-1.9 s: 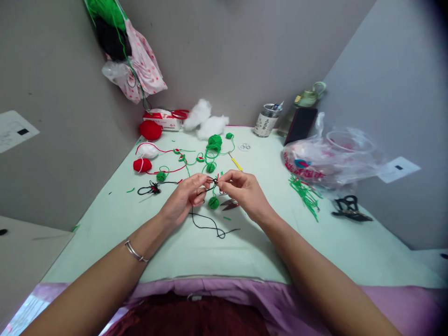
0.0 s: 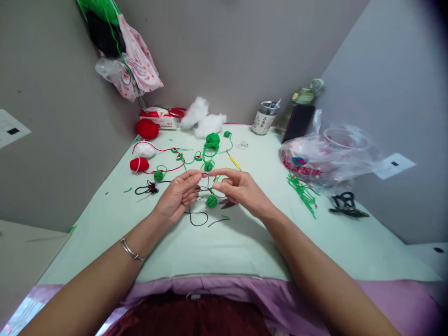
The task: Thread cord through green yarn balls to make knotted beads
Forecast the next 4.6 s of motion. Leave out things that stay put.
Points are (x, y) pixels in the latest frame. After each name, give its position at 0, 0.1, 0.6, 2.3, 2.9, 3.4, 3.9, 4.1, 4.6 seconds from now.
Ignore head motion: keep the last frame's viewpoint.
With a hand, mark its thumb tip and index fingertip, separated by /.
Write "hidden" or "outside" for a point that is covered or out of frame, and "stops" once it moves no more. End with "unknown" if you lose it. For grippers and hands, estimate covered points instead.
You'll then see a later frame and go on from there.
black yarn strand: (199, 203) (199, 206) (202, 185) (114, 165) (202, 191) (206, 201) (217, 200) (231, 209) (225, 222)
left hand: (203, 174)/(205, 176) (207, 178)/(209, 181) (197, 170)/(198, 174) (113, 144)/(113, 147) (196, 166)/(196, 175) (185, 190)/(186, 193) (197, 189)/(199, 188) (213, 212)/(211, 216) (223, 232)/(223, 234)
right hand: (213, 184)/(209, 180) (209, 192)/(207, 196) (239, 165)/(232, 169) (326, 194)/(320, 178) (232, 166)/(226, 178) (260, 175)/(250, 178) (232, 203)/(227, 216) (256, 193)/(254, 210) (271, 196)/(265, 199)

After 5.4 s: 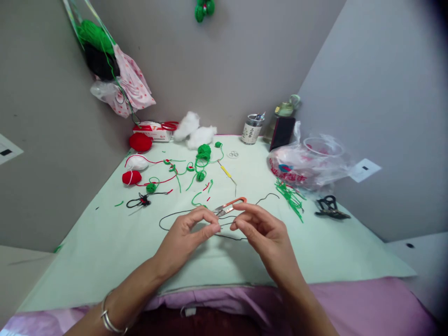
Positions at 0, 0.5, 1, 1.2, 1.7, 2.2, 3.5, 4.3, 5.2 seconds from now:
black yarn strand: (221, 231) (222, 232) (225, 233) (225, 235) (223, 236) (223, 237) (221, 237) (224, 235) (133, 201)
left hand: (221, 224)/(217, 233) (220, 220)/(218, 223) (223, 224)/(222, 223) (225, 225)/(224, 225) (225, 226)/(221, 230) (225, 226)/(220, 231) (220, 221)/(218, 227) (228, 229)/(224, 231) (132, 190)/(131, 195)
right hand: (236, 221)/(231, 210) (232, 226)/(226, 226) (231, 220)/(229, 225) (228, 222)/(228, 227) (228, 231)/(230, 237) (227, 227)/(227, 232) (229, 228)/(230, 233) (231, 224)/(232, 229) unknown

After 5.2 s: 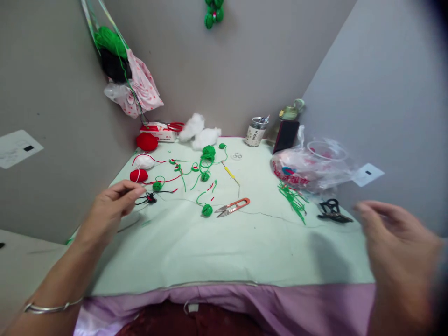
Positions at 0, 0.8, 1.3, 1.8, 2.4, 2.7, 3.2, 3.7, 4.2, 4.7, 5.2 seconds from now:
black yarn strand: (142, 198) (135, 198) (98, 200) (139, 220) (139, 221) stops
thin black thread: (259, 215) (248, 227) (287, 229) stops
left hand: (142, 188)/(141, 192) (136, 186)/(135, 189) (113, 188)/(114, 190) (215, 224)/(214, 228) (221, 229)/(218, 235) (221, 227)/(218, 236) (215, 222)/(214, 226) (217, 222)/(216, 228) (220, 225)/(217, 230) (223, 226)/(222, 230) (219, 221)/(216, 227)

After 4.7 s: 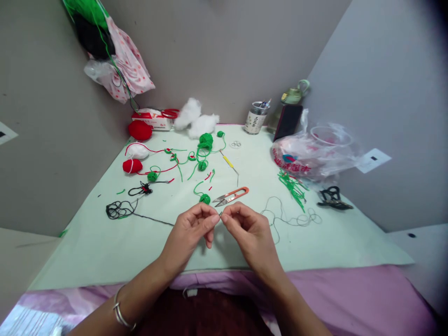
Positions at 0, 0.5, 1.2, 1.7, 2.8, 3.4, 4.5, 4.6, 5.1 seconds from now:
black yarn strand: (133, 213) (132, 213) (132, 213) (133, 213) (158, 213) (149, 220) (156, 219) (150, 218) (146, 212)
thin black thread: hidden (225, 206) (220, 208) (228, 209) (182, 208) (213, 208) (209, 210) (212, 206) (216, 200)
left hand: (220, 215)/(219, 219) (215, 211)/(213, 217) (215, 212)/(212, 220) (211, 213)/(207, 221) (173, 202)/(174, 207) (152, 216)/(155, 219) (173, 217)/(176, 222) (165, 216)/(167, 221) (146, 213)/(147, 213)
right hand: (222, 214)/(222, 221) (242, 200)/(232, 208) (224, 205)/(226, 211) (248, 199)/(250, 203) (202, 218)/(188, 225) (275, 181)/(274, 179) (248, 189)/(244, 188) (269, 181)/(266, 180) (305, 176)/(306, 175)

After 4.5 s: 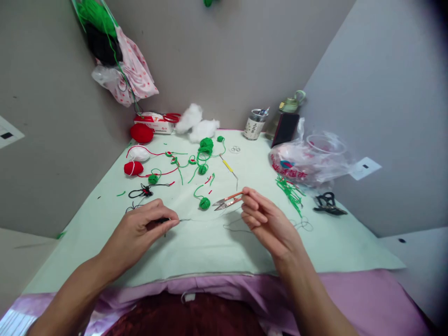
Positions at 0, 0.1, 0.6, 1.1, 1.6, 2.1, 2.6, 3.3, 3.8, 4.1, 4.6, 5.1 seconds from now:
black yarn strand: (158, 221) (152, 221) (148, 214) (144, 212) (128, 212) (158, 212) (128, 206) (122, 212) (139, 214) (143, 216) (133, 216) (140, 212)
thin black thread: (210, 214) (213, 209) (217, 203) (216, 201) (232, 203) (243, 219) (229, 195) (245, 203) (248, 216) (213, 211) (253, 208) (199, 215)
left hand: (175, 220)/(177, 225) (166, 218)/(167, 224) (148, 216)/(148, 216) (143, 214)/(142, 213) (135, 201)/(133, 201) (184, 207)/(183, 212) (138, 197)/(137, 199) (131, 192)/(130, 193) (191, 212)/(191, 219) (191, 219)/(191, 224) (139, 213)/(137, 220) (183, 216)/(182, 225)
right hand: (248, 193)/(244, 192) (268, 186)/(265, 185) (302, 182)/(302, 181) (305, 182)/(307, 179) (348, 175)/(351, 175) (187, 214)/(185, 222) (284, 192)/(282, 195) (322, 189)/(320, 192) (202, 207)/(191, 219) (227, 196)/(220, 203) (398, 179)/(406, 202) (202, 200)/(194, 210)

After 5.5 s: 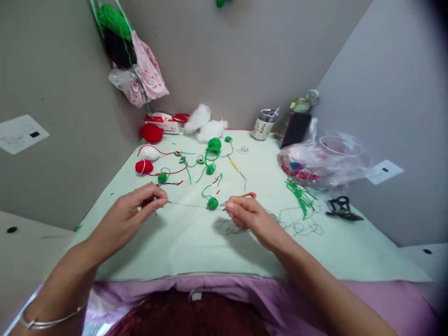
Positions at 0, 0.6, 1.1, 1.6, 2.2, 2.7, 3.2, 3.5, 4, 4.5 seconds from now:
black yarn strand: (148, 202) (104, 200) (113, 207) stops
thin black thread: (221, 212) (324, 212) (284, 218) (250, 229) (237, 225) (233, 226) (234, 223) (233, 226) (241, 226) (235, 226)
left hand: (165, 200)/(163, 205) (121, 192)/(121, 194) (182, 206)/(182, 203) (248, 238)/(244, 231) (232, 217)/(230, 225) (217, 209)/(214, 214) (231, 224)/(234, 214) (227, 221)/(232, 225) (235, 236)/(245, 245) (229, 226)/(230, 236)
right hand: (226, 203)/(236, 219) (357, 182)/(352, 196) (312, 195)/(276, 189) (262, 202)/(237, 195) (249, 208)/(232, 200) (254, 205)/(235, 197) (251, 205)/(233, 198) (250, 206)/(230, 199) (243, 211)/(225, 202) (245, 210)/(227, 203)

